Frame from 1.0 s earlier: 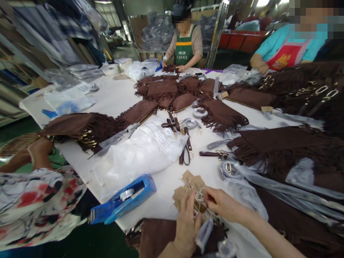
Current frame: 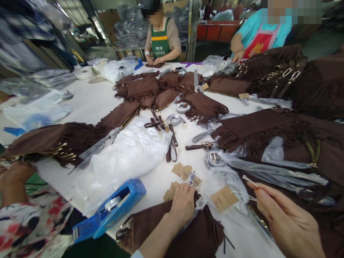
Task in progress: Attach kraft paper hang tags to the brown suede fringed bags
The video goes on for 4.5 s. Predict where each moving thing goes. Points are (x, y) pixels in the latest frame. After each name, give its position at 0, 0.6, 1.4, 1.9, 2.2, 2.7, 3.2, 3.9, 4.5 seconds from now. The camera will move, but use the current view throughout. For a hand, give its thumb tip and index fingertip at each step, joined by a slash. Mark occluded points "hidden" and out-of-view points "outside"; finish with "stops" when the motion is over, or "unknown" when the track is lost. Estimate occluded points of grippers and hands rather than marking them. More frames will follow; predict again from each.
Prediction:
brown suede fringed bag: (172, 233) (175, 243) (172, 252) (171, 254) (171, 252) (172, 249) (171, 244) stops
left hand: (191, 197)/(194, 194) (191, 205)/(193, 208) (189, 209)/(193, 210) (191, 209)/(192, 210) (189, 210)/(192, 211) (193, 202)/(193, 209) (194, 193)/(193, 198) (194, 196)/(195, 200) (191, 194)/(188, 195)
right hand: (255, 194)/(249, 186) (205, 220)/(199, 223) (199, 219)/(196, 228) (197, 215)/(195, 225) (197, 214)/(194, 222) (196, 215)/(192, 220) (195, 198)/(191, 196) (199, 194)/(196, 197) (208, 209)/(202, 214)

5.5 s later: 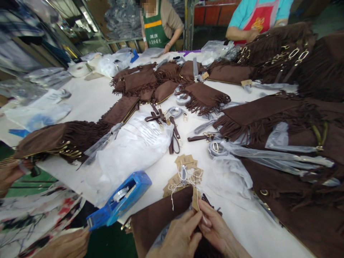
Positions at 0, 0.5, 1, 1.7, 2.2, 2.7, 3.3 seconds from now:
brown suede fringed bag: (167, 224) (167, 224) (164, 230) (169, 240) (208, 201) (282, 124) (282, 124)
kraft paper hang tag with string: (196, 199) (191, 205) (204, 232) (198, 215) hidden hidden hidden
left hand: (199, 238)/(207, 220) (191, 214)/(194, 219) (196, 232)/(198, 234) (183, 203)/(189, 198) (178, 194)/(185, 192) (181, 162)/(179, 163) (180, 165)/(180, 168)
right hand: (199, 201)/(198, 206) (209, 202)/(207, 200) (186, 199)/(180, 194) (198, 234)/(196, 243) unknown

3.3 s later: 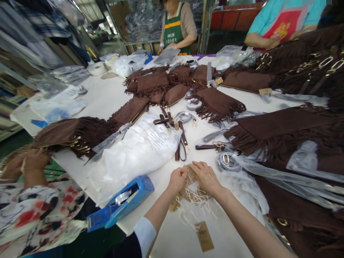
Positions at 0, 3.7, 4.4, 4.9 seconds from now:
pile of kraft hang tags: (188, 186) (188, 195) stops
left hand: (185, 173)/(185, 177) outside outside/(266, 254) (242, 256)/(238, 234)
right hand: (198, 173)/(190, 167) outside outside outside/(253, 255)

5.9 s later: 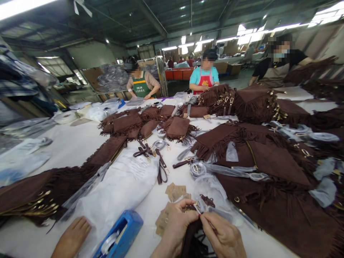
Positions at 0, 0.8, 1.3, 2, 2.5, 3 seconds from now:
left hand: (201, 216)/(198, 206) (200, 220)/(202, 212) (198, 208)/(198, 218) (189, 197)/(191, 205) (190, 197)/(191, 203) (194, 201)/(196, 211)
right hand: (204, 219)/(200, 223) (203, 216)/(200, 222) (204, 224)/(198, 224) (199, 211)/(198, 220) stops

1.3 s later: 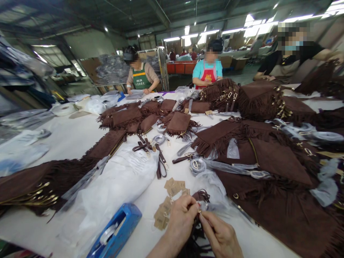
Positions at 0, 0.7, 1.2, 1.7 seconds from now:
left hand: (197, 204)/(198, 213) (188, 193)/(190, 200) (189, 193)/(190, 199) (193, 197)/(195, 207)
right hand: (203, 220)/(197, 220) (199, 207)/(197, 216) stops

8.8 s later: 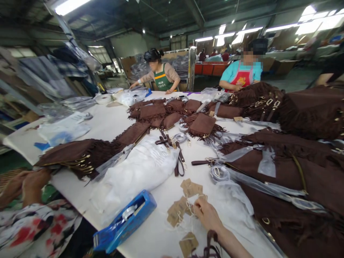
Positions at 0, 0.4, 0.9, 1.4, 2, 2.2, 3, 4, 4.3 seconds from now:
brown suede fringed bag: hidden hidden (204, 239) (205, 242) (213, 251) (212, 251) outside (196, 252) (195, 253)
kraft paper hang tag with string: (201, 200) (193, 190) (199, 194) (209, 199) hidden hidden hidden hidden hidden
right hand: (192, 208)/(194, 213) (193, 190)/(193, 195) (208, 197)/(211, 203) (255, 210)/(240, 199) (265, 227)/(252, 217) (260, 229)/(242, 216) (234, 235)/(226, 233) (210, 221)/(209, 222) (205, 226)/(203, 222)

